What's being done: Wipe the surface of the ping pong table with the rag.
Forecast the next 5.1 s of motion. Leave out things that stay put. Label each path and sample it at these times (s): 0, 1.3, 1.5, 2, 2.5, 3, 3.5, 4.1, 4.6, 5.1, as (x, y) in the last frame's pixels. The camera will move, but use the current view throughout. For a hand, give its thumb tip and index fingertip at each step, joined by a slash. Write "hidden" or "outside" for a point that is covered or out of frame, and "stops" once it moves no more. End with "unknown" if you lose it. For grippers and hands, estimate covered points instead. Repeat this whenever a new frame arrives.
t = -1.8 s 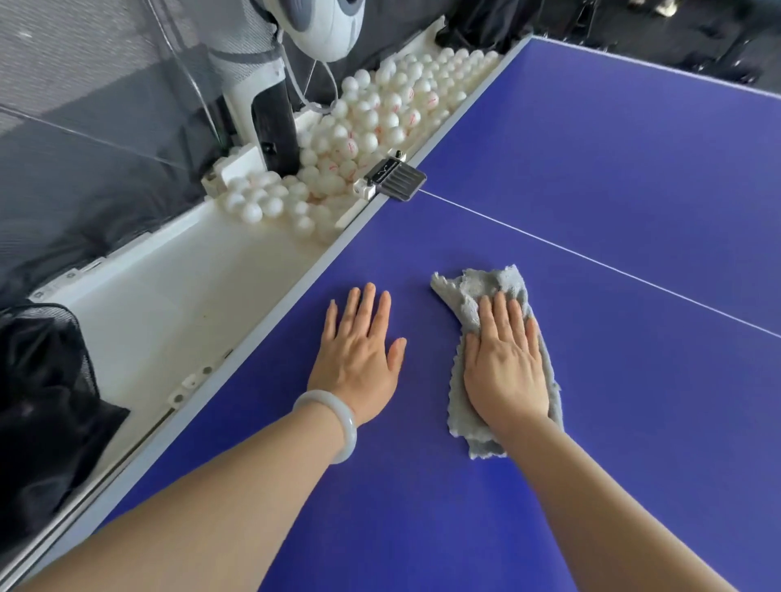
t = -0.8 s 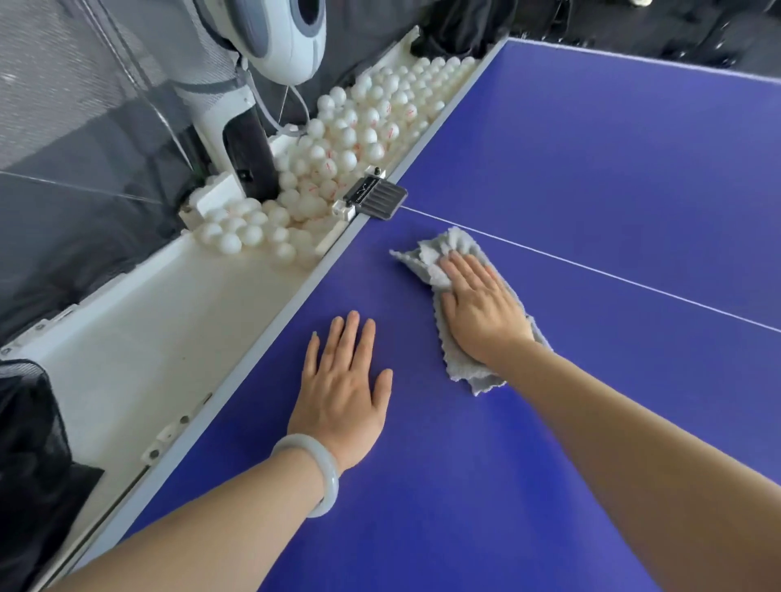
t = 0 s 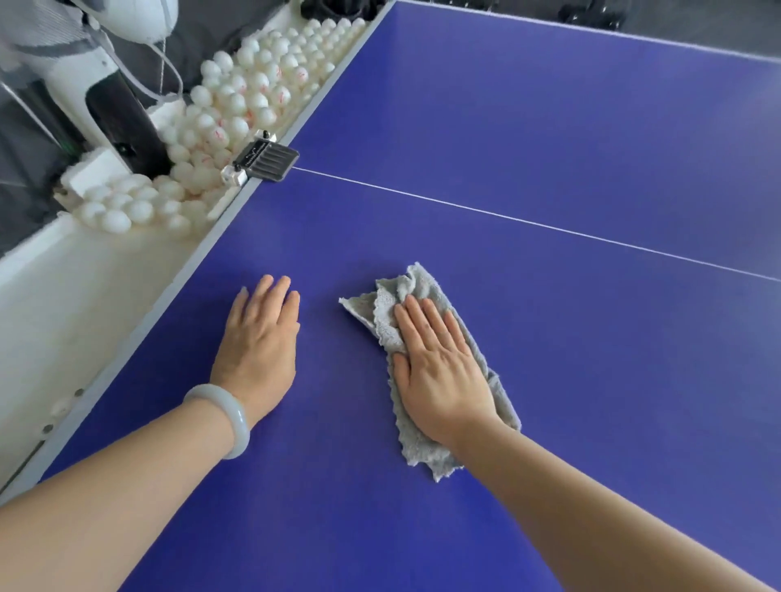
gray rag: (430, 364) (498, 515) (658, 409) (691, 487) (778, 568) outside outside outside outside outside
left hand: (292, 328)/(287, 297) (386, 358)/(374, 315) (389, 356)/(375, 314) (386, 360)/(372, 321) (604, 449)/(580, 398) (591, 445)/(576, 397) (583, 449)/(575, 399) (626, 496)/(647, 453) outside/(762, 437) outside/(748, 437)
right hand: (401, 347)/(404, 301) (470, 513)/(448, 447) (638, 383)/(637, 340) (653, 456)/(654, 401) (733, 535)/(715, 467) outside outside outside outside outside

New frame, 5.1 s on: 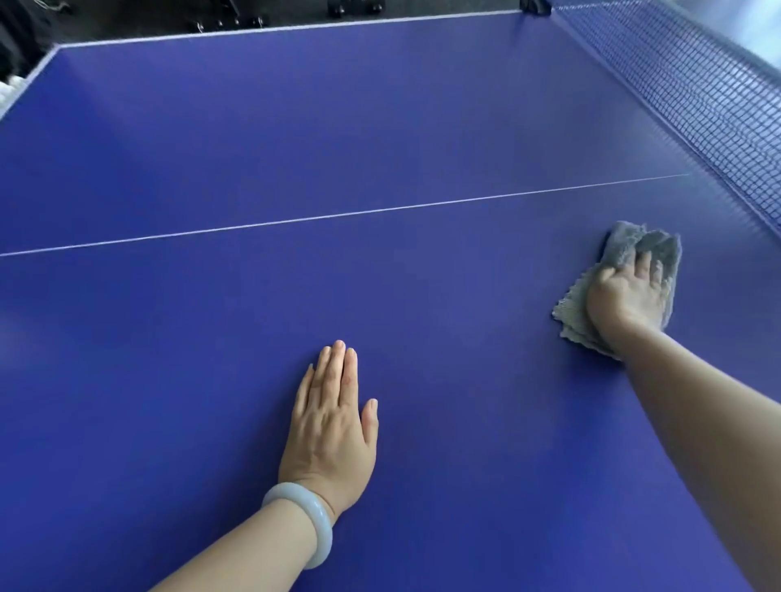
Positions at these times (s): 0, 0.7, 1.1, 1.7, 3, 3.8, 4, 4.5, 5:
gray rag: (622, 290) (612, 332) (655, 473) outside outside outside outside outside outside
left hand: (368, 399)/(346, 356) (369, 398)/(345, 351) (363, 402)/(341, 358) (555, 390)/(547, 338) (560, 392)/(539, 347) outside/(700, 538) outside/(710, 538) outside/(691, 540) outside
right hand: (613, 270)/(636, 251) (598, 316)/(620, 286) (634, 443)/(645, 392) outside outside outside outside outside outside

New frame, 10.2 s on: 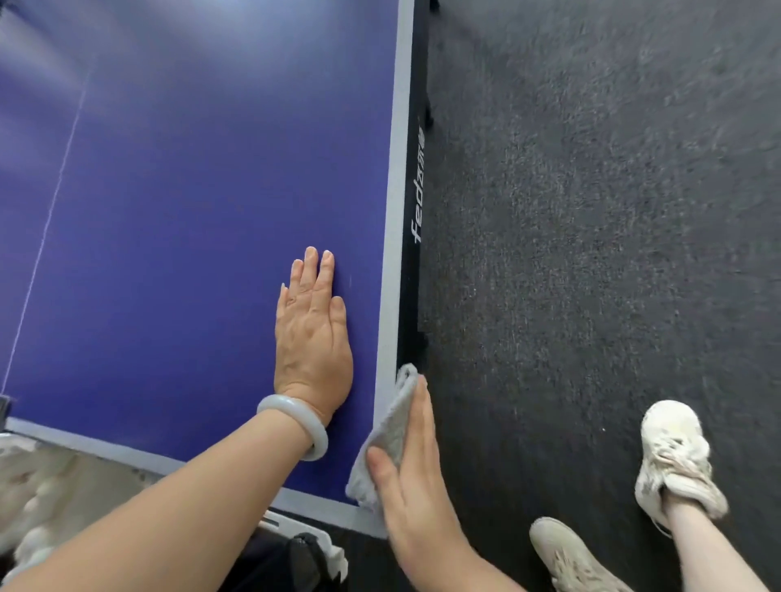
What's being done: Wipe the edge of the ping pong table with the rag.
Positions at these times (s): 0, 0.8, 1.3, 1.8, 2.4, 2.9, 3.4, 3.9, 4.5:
gray rag: (384, 439) (394, 308) (395, 308) (400, 195) (408, 103) (410, 128) (421, 148) (424, 85) (415, 34)
left hand: (330, 298)/(323, 254) (331, 300)/(322, 254) (333, 302)/(325, 255) (332, 223)/(333, 209) (363, 121)/(351, 90) (365, 120)/(350, 93) (362, 125)/(351, 97) (363, 137)/(348, 108) (354, 49)/(363, 56)
right hand: (369, 437)/(422, 370) (384, 308)/(424, 262) (379, 300)/(423, 259) (381, 186)/(426, 167) (401, 82)/(428, 75) (404, 107)/(438, 91) (418, 125)/(433, 119) (412, 45)/(405, 77) (393, 14)/(414, 24)

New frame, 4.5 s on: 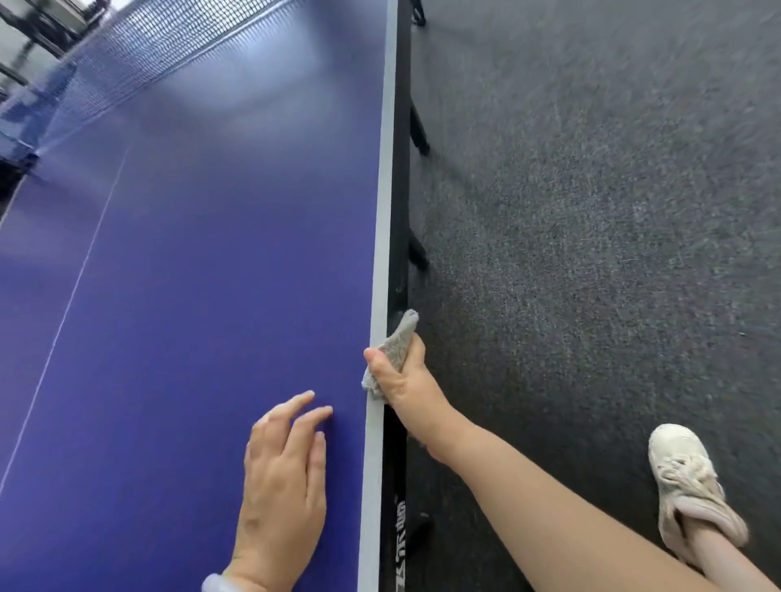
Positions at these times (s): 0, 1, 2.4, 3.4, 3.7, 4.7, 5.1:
gray rag: (392, 352) (385, 309) (392, 179) (393, 184) (392, 185) (395, 83) (395, 56)
left hand: (315, 437)/(331, 411) (352, 245)/(359, 208) (361, 241)/(359, 211) (350, 221)/(357, 206) (364, 115)/(359, 86) (369, 102)/(367, 84) (370, 100)/(367, 85)
right hand: (365, 350)/(393, 324) (391, 303)/(413, 267) (395, 167)/(412, 154) (384, 171)/(408, 159) (386, 173)/(410, 166) (391, 67)/(413, 66) (390, 33)/(414, 46)

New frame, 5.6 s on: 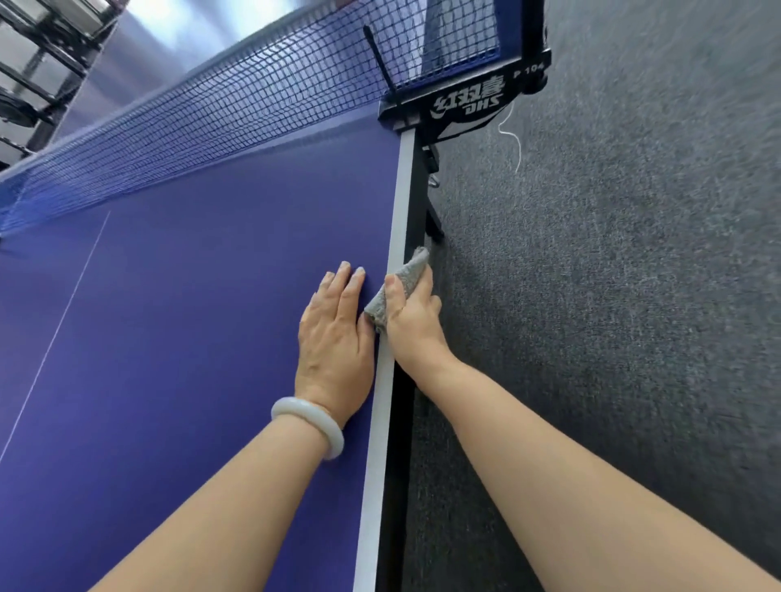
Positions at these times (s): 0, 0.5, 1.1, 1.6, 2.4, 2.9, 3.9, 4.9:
gray rag: (398, 287) (404, 182) (403, 192) (405, 221) (406, 240) (398, 335) (389, 437) outside
left hand: (363, 311)/(357, 273) (365, 309)/(360, 270) (365, 309)/(361, 271) (364, 311)/(360, 272) (345, 309)/(355, 271) (340, 372)/(345, 339) (310, 526)/(308, 456) (308, 522)/(305, 467)
right hand: (391, 275)/(425, 260) (393, 182)/(426, 161) (398, 188)/(425, 183) (389, 205)/(421, 215) (395, 218)/(424, 227) (383, 323)/(413, 306) (363, 434)/(407, 394) outside

